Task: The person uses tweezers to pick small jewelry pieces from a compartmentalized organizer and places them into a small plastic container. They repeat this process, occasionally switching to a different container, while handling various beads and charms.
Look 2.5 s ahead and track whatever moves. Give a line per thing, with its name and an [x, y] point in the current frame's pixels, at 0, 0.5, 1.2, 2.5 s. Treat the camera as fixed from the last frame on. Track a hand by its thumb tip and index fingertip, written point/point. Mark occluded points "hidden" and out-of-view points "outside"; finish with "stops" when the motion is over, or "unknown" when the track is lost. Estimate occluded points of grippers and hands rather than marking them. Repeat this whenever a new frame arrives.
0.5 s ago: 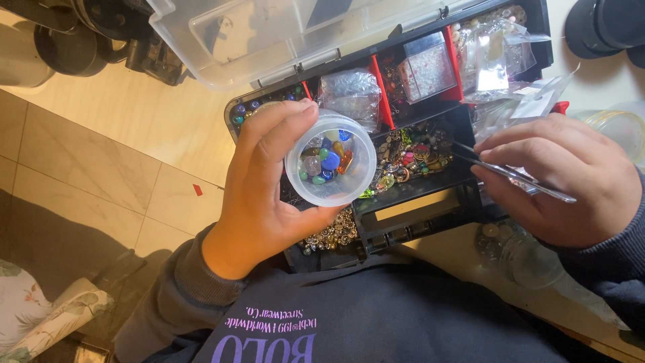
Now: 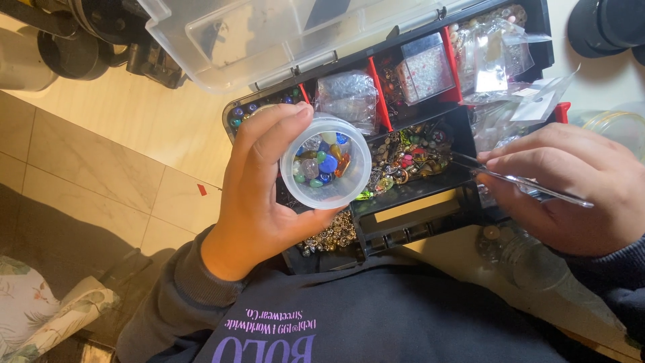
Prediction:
metal tweezers: [520, 180] [509, 171] [499, 170] [503, 179]
left hand: [343, 195]/[305, 116] [341, 197]/[300, 113] [337, 191]/[312, 128] [336, 191]/[310, 127]
right hand: [480, 179]/[490, 168] [474, 169]/[485, 161] [460, 165]/[470, 157] [484, 167]/[486, 157]

